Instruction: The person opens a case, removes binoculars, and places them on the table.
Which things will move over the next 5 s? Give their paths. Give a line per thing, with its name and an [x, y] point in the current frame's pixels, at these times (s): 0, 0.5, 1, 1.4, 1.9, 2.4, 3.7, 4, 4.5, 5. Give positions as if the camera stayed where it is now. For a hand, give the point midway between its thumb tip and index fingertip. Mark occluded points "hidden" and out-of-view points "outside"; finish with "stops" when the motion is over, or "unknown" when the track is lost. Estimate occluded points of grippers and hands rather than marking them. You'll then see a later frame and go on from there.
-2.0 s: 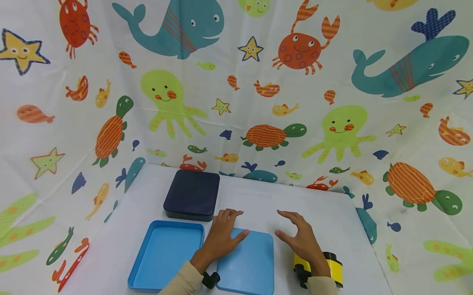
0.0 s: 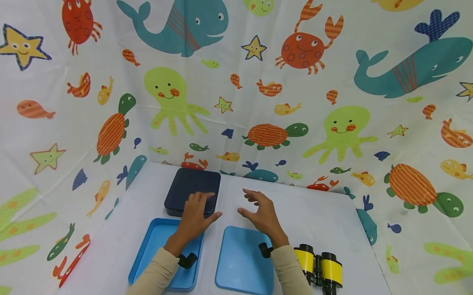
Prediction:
dark navy case lid: [193, 190] [193, 190] [193, 190] [193, 190] [193, 190] [194, 191] [195, 189] [197, 187] [204, 186] [213, 187]
left hand: [213, 205] [204, 201] [197, 197] [188, 193] [180, 190] [173, 188] [171, 188] [174, 186] [181, 186] [191, 186]
right hand: [236, 200] [228, 196] [220, 193] [215, 192] [212, 190] [210, 189] [207, 192] [210, 190] [217, 189] [226, 191]

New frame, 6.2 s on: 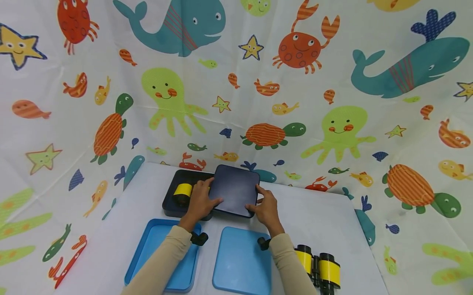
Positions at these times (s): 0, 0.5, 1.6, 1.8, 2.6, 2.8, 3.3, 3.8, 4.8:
dark navy case lid: [234, 191] [242, 194] [252, 199] [252, 200] [251, 201] stops
left hand: [213, 189] [221, 192] [232, 198] [233, 199] [232, 201] [232, 201] [232, 202] [232, 202] [233, 197]
right hand: [248, 196] [255, 199] [265, 204] [265, 205] [264, 206] [263, 207] [263, 208] [263, 209] [255, 200]

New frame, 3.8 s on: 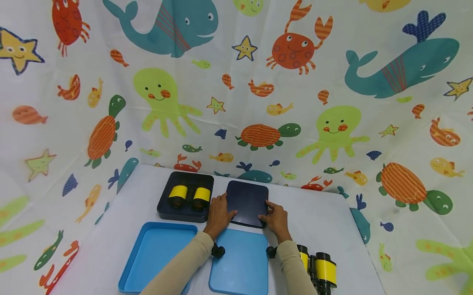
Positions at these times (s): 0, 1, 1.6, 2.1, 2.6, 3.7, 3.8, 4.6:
left hand: [227, 203] [229, 198] [218, 193] [202, 187] [186, 183] [173, 187] [174, 188] [172, 194]
right hand: [259, 210] [251, 200] [233, 192] [220, 189] [209, 190] [195, 191] [194, 191] [195, 198]

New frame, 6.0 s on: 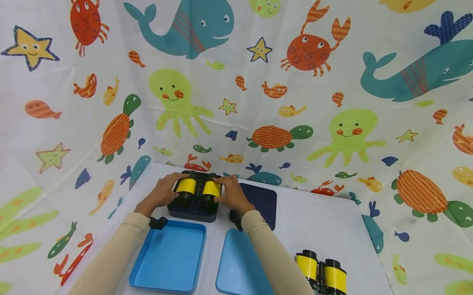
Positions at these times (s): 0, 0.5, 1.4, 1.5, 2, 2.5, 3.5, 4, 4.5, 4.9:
yellow and black binoculars: [200, 188] [209, 187] [232, 193] [235, 194] [247, 194] [260, 197] [284, 204] [290, 207] [295, 210] [297, 214]
left hand: [179, 185] [189, 184] [211, 189] [214, 189] [227, 190] [241, 192] [265, 198] [272, 201] [277, 204] [279, 208]
right hand: [209, 189] [220, 188] [244, 194] [247, 195] [260, 197] [273, 201] [297, 209] [304, 212] [308, 215] [310, 219]

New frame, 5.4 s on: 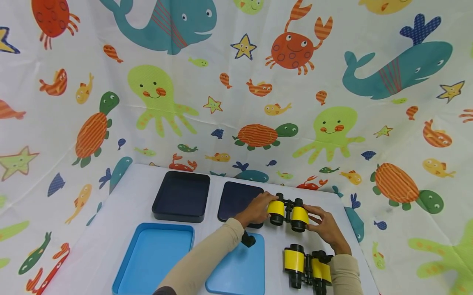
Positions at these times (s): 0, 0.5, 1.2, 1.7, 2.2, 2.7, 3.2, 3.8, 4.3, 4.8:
right hand: [300, 217] [303, 219] [304, 221] [304, 222] [304, 223] [304, 223] [304, 219] [301, 213] [293, 212] [281, 211]

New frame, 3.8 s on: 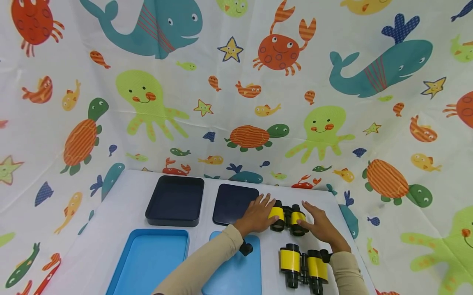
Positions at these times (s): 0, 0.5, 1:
left hand: [273, 210] [267, 210] [258, 210]
right hand: [296, 213] [287, 211] [275, 212]

